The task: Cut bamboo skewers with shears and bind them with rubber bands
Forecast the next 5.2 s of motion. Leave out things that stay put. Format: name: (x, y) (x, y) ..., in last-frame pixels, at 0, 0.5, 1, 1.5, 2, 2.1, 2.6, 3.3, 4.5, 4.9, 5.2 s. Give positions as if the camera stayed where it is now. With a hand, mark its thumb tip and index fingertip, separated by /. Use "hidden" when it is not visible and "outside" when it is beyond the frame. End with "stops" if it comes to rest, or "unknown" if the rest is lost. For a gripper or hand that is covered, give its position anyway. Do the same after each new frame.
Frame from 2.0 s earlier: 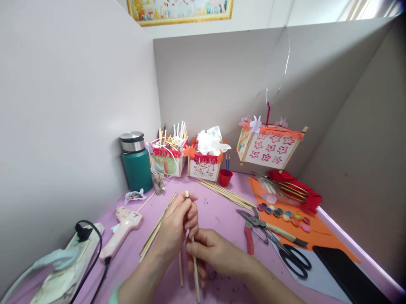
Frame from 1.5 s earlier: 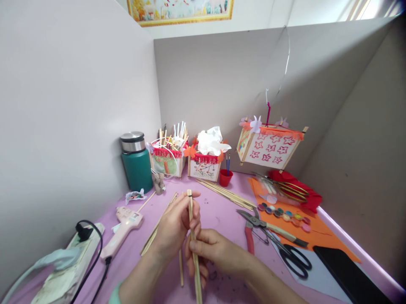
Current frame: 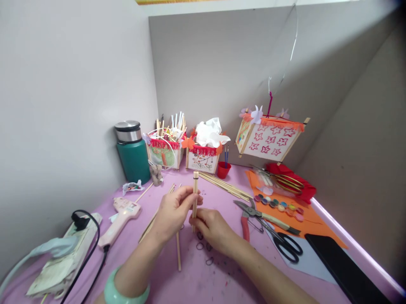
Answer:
banded pair of bamboo sticks: (195, 203) (200, 205) (198, 204) (195, 206) (197, 207) (196, 207) (196, 206) (198, 206) (194, 237) (189, 245) (189, 240)
left hand: (198, 194)/(202, 193) (202, 200)/(207, 196) (199, 200)/(206, 196) (198, 185)/(204, 181) (202, 183)/(209, 176) (200, 183)/(209, 176) (197, 182)/(209, 179) (203, 188)/(210, 184) (215, 203)/(216, 214) (209, 200)/(212, 209) (211, 201)/(213, 209)
right hand: (193, 219)/(194, 227) (195, 219)/(195, 229) (194, 220)/(193, 229) (192, 220)/(193, 230) (193, 220)/(193, 231) (193, 220)/(194, 230) (194, 220)/(194, 231) (194, 221)/(196, 230) (213, 190)/(206, 199) (209, 194)/(204, 203) (213, 191)/(203, 197)

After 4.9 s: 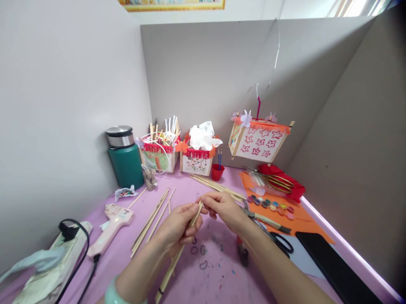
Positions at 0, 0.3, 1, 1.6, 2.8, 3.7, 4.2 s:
banded pair of bamboo sticks: (181, 249) (181, 245) (172, 240) (177, 238) (175, 237) (181, 236) (173, 226)
small black rubber band: (203, 250) (203, 250) (203, 251) (200, 201) (199, 211) (204, 209) (198, 197)
left hand: (201, 203)/(205, 211) (203, 203)/(206, 212) (193, 199)/(196, 203) (199, 200)/(200, 206) (202, 205)/(196, 213) (205, 209)/(204, 218) (195, 196)/(196, 197)
right hand: (201, 197)/(196, 206) (204, 194)/(196, 200) (207, 246)/(202, 248) (204, 199)/(205, 201) (205, 218)/(203, 222) (210, 217)/(206, 216) (203, 197)/(202, 200)

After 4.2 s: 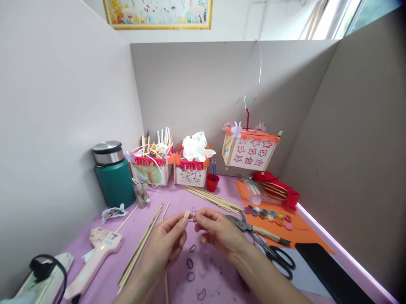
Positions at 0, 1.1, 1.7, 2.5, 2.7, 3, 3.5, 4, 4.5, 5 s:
banded pair of bamboo sticks: (166, 253) (165, 253) (168, 259) (168, 260) (158, 252) (168, 256) (172, 259) (179, 250) (174, 251) (172, 251)
small black rubber band: (192, 216) (190, 220) (191, 224) (193, 226) (182, 215) (188, 217) (171, 209) (164, 207) (155, 209) (156, 212)
left hand: (188, 216)/(191, 215) (187, 219)/(189, 214) (192, 226)/(193, 215) (192, 228)/(194, 218) (183, 218)/(186, 212) (190, 221)/(192, 216) (176, 213)/(175, 210) (168, 207)/(177, 203) (162, 207)/(169, 208) (166, 209)/(172, 211)
right hand: (197, 216)/(197, 219) (195, 224)/(198, 231) (197, 225)/(201, 229) (199, 222)/(199, 221) (203, 212)/(202, 208) (192, 214)/(191, 216) (166, 255)/(165, 261) (173, 244)/(173, 264) (170, 246)/(166, 270) (170, 247)/(167, 270)

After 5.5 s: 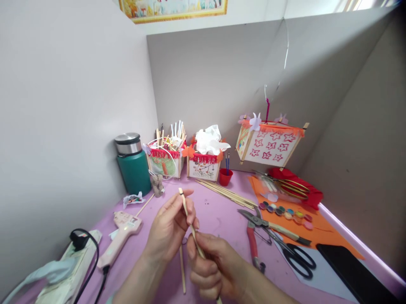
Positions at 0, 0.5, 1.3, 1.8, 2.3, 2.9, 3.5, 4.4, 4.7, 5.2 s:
banded pair of bamboo sticks: (197, 241) (198, 237) (197, 242) (198, 242) (197, 243) (196, 239) (197, 225) (198, 227) (191, 229) (195, 227)
left hand: (184, 197)/(192, 190) (184, 195)/(188, 188) (183, 196)/(192, 187) (185, 198)/(194, 187) (181, 196)/(193, 193) (181, 197)/(193, 188) (181, 194)/(189, 191) (187, 197)/(192, 198) (180, 196)/(187, 201) (183, 196)/(189, 192)
right hand: (197, 233)/(198, 254) (197, 227)/(195, 244) (197, 227)/(201, 257) (198, 226)/(204, 263) (197, 230)/(203, 264) (197, 226)/(194, 254) (196, 224)/(196, 239) (195, 227)/(197, 242) (189, 230)/(190, 246) (193, 226)/(190, 240)

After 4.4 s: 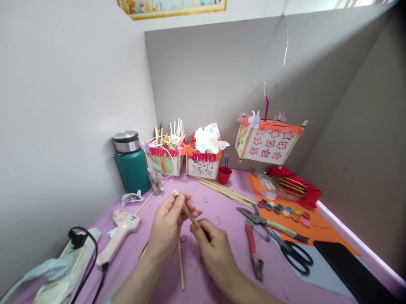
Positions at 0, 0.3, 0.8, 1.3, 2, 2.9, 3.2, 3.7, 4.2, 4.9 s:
banded pair of bamboo sticks: (196, 225) (188, 227) (193, 224) (193, 224) (195, 221) (200, 221) (198, 218) (209, 201) (219, 194) (205, 214)
small black rubber band: (177, 196) (178, 195) (180, 194) (180, 194) (177, 191) (178, 192) (180, 189) (206, 179) (225, 171) (207, 176)
left hand: (185, 195)/(190, 196) (178, 194)/(185, 199) (181, 194)/(187, 190) (182, 196)/(189, 191) (178, 194)/(185, 190) (177, 192)/(182, 189) (179, 192)/(185, 187) (184, 195)/(189, 183) (200, 207)/(203, 206) (203, 209)/(204, 204)
right hand: (193, 225)/(195, 239) (187, 227)/(188, 243) (191, 224)/(189, 238) (191, 223)/(188, 237) (198, 223)/(188, 220) (199, 223)/(194, 224) (197, 221)/(191, 220) (207, 211)/(201, 208) (212, 210)/(208, 212) (199, 221)/(198, 229)

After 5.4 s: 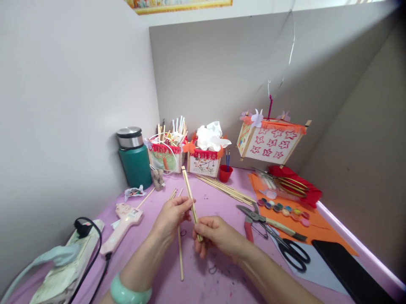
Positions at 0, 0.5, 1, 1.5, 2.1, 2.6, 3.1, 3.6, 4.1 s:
banded pair of bamboo sticks: (192, 203) (191, 202) (208, 208) (211, 211) stops
small black rubber band: (184, 170) (180, 168) (195, 187) (194, 188) hidden hidden hidden hidden hidden
single bamboo stick: (180, 251) (180, 251) (180, 251) (181, 244) (202, 203) (200, 212) (197, 205) (197, 208) (197, 210)
single bamboo stick: (180, 193) (180, 193) (180, 193) (176, 202) (197, 209) (198, 213) (196, 206) (196, 208) (197, 212)
left hand: (196, 200)/(195, 201) (191, 194)/(195, 203) (172, 212)/(168, 213) (169, 208)/(167, 211) (200, 206)/(199, 210) (201, 207)/(199, 212) (196, 197)/(201, 199) stops
right hand: (194, 225)/(195, 237) (196, 225)/(199, 237) (215, 218)/(220, 219) (184, 252)/(186, 259) (199, 212)/(200, 217) (193, 220)/(193, 230) (197, 229)/(193, 234) (195, 231)/(192, 235) (193, 231)/(192, 235)

